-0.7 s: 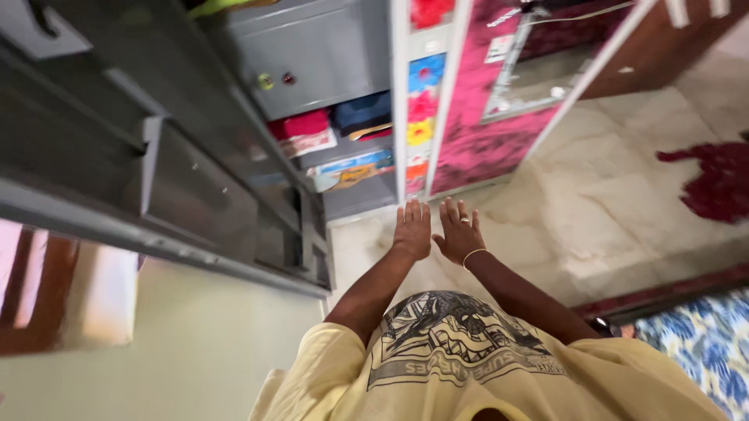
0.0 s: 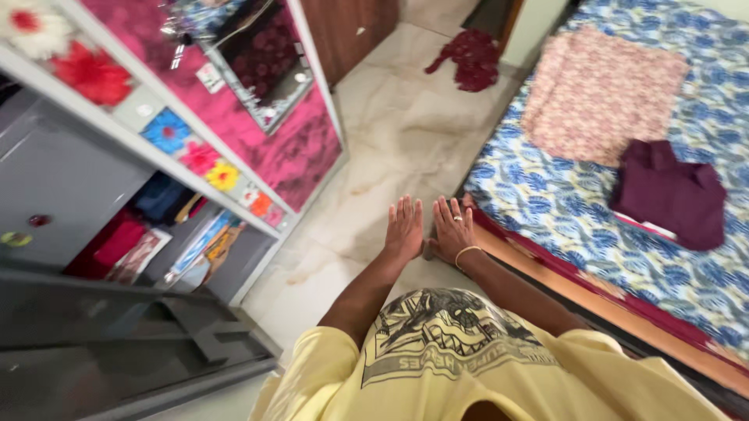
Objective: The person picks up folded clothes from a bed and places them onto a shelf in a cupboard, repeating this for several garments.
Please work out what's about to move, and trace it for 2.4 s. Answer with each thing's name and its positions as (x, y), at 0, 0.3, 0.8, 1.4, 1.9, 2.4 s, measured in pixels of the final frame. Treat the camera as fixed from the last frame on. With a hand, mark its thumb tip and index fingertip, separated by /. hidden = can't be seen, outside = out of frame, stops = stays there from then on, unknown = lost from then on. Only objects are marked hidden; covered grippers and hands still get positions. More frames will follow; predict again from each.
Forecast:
folded clothes stack with maroon shirt on top: (669, 196) (669, 196) (669, 196) (669, 196) (672, 186) (684, 180)
left hand: (422, 240)/(416, 203) (502, 255)/(513, 222) (605, 281)/(637, 252) (639, 244)/(634, 210) (624, 200)/(607, 206) (639, 186)/(625, 190)
right hand: (429, 243)/(437, 202) (516, 262)/(539, 224) (616, 298)/(660, 274) (691, 259)/(726, 241) (706, 233)/(703, 242) (726, 214)/(712, 222)

